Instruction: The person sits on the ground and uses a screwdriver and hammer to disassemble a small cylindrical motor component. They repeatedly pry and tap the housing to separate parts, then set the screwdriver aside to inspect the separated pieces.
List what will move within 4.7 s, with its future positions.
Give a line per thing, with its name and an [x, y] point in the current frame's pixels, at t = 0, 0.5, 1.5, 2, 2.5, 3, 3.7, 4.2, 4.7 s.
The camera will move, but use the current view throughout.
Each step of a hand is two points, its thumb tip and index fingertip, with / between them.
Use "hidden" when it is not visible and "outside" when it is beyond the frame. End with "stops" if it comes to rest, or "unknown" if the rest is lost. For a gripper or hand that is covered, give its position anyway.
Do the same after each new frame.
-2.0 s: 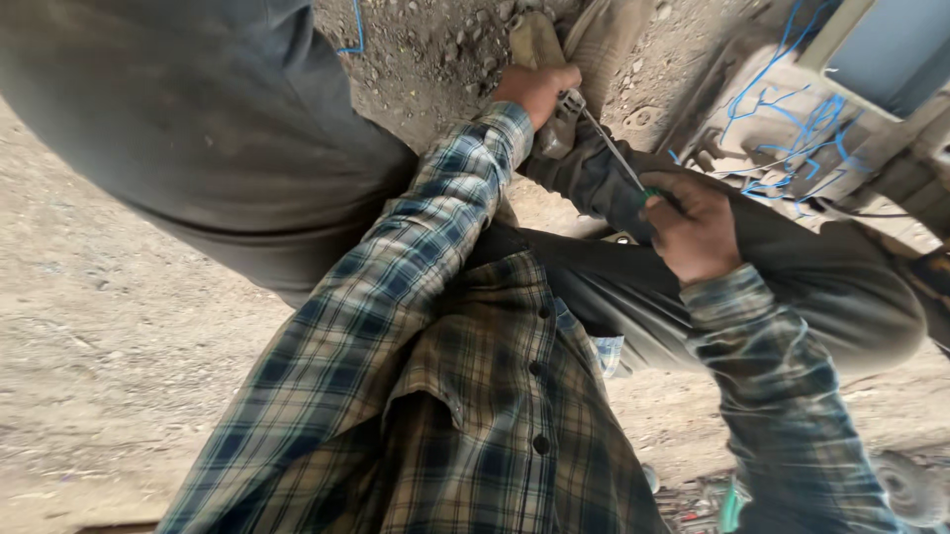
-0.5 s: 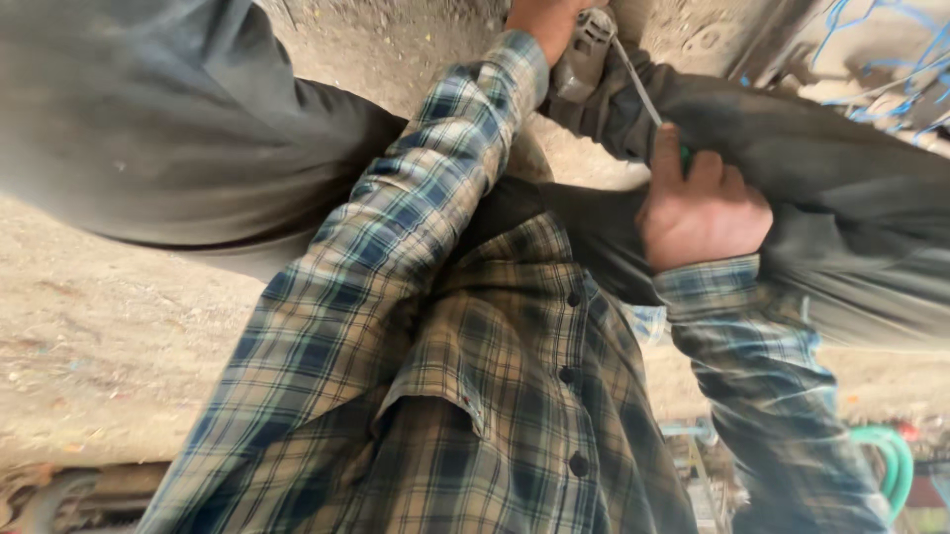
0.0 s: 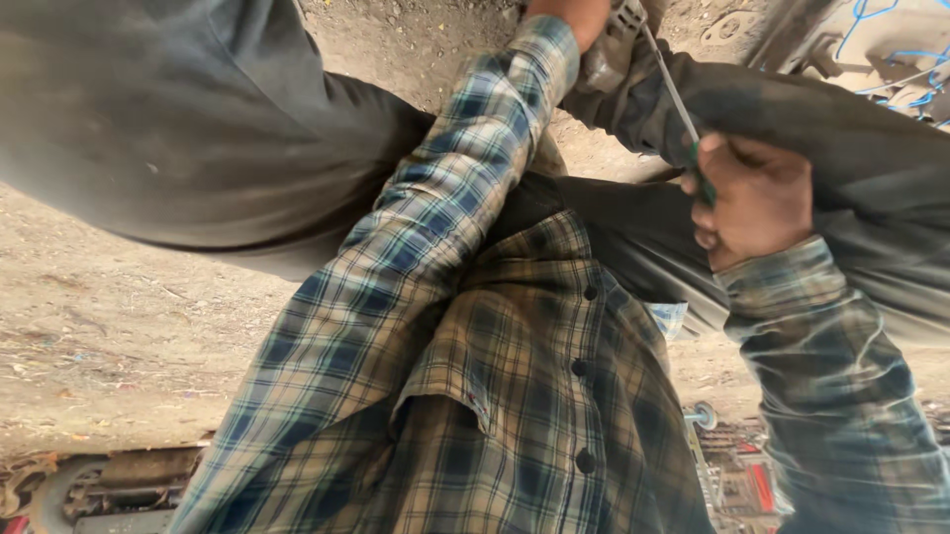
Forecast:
green-handled screwdriver: [687, 126] [673, 121] [697, 105] [698, 124] [703, 127] [704, 126] [705, 128] [708, 128] [715, 127]
metal motor end housing: [613, 44] [618, 57] [623, 45] [632, 28] [632, 39] [641, 31] [644, 32] [644, 29] [650, 27]
right hand: [703, 139]/[686, 148] [681, 155]/[675, 152] [703, 151]/[730, 123] [701, 156]/[730, 184] [713, 157]/[741, 189] [716, 155]/[743, 188] [709, 171]/[750, 177] [719, 172]/[750, 167] [721, 164]/[752, 170]

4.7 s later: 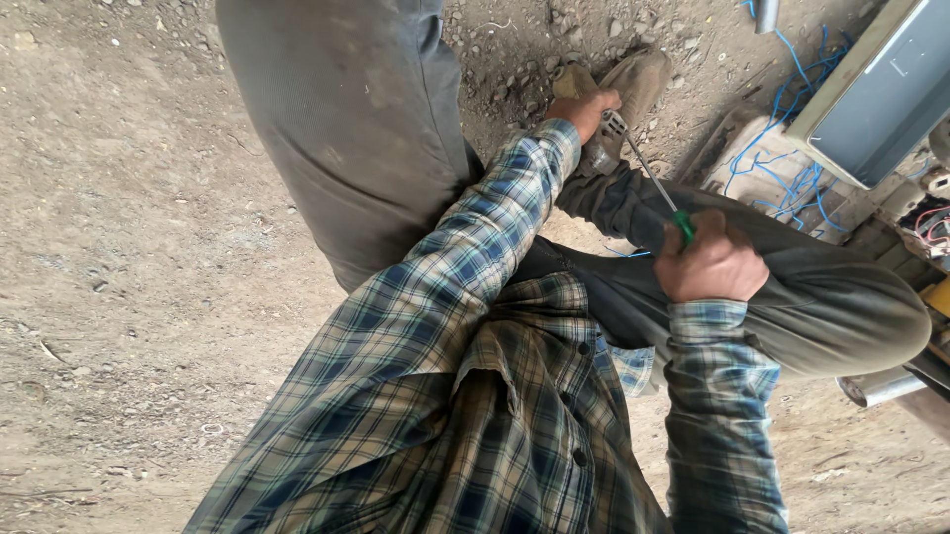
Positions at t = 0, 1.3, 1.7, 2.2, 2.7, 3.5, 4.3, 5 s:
beige cylindrical motor body: [576, 83] [576, 84] [534, 71] [542, 72] [531, 77] [570, 76] [677, 63] [644, 61]
green-handled screwdriver: [667, 197] [662, 213] [616, 181] [628, 186] [616, 193] [654, 193] [724, 158] [724, 158]
metal motor end housing: [606, 144] [598, 139] [547, 126] [553, 124] [552, 132] [590, 133] [653, 177] [649, 194]
left hand: [617, 99]/[589, 112] [581, 92]/[576, 96] [563, 77]/[566, 89] [568, 79]/[569, 90] [560, 87]/[580, 86] [607, 86]/[587, 99] [675, 150]/[676, 66] [659, 108]/[662, 91]
right hand: [672, 222]/[692, 226] [666, 238]/[675, 245] [631, 212]/[654, 219] [638, 219]/[660, 226] [629, 223]/[645, 228] [657, 217]/[697, 203] [684, 187]/[686, 183] [672, 206]/[674, 208]

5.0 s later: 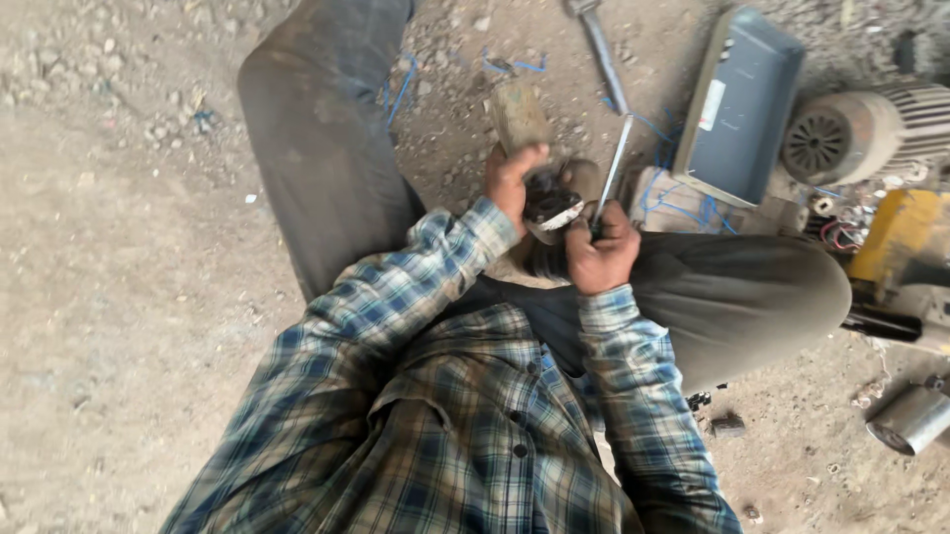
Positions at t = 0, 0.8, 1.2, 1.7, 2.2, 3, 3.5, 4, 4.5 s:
beige cylindrical motor body: [520, 119] [482, 99] [496, 101] [496, 102] [478, 105] [439, 79] outside [448, 6] outside
green-handled screwdriver: [610, 178] [619, 164] [676, 147] [605, 134] [553, 125] stops
metal-handled hammer: [600, 52] [600, 52] [600, 52] [580, 9] outside hidden hidden hidden hidden
small round metal motor plate: hidden hidden hidden hidden hidden hidden hidden [451, 36] [628, 82]
left hand: [538, 146]/[543, 138] [509, 140]/[489, 96] [513, 150]/[507, 107] [508, 151]/[507, 121] [483, 155]/[484, 121] [452, 154]/[468, 133] outside [463, 31]/[447, 12] [428, 19]/[433, 15]
right hand: [576, 218]/[578, 219] [598, 199]/[601, 177] [671, 167]/[666, 145] [578, 94]/[585, 90] [885, 126]/[875, 119] [827, 46]/[818, 39] [570, 100]/[569, 83] [439, 60]/[461, 28] [598, 110]/[652, 74]

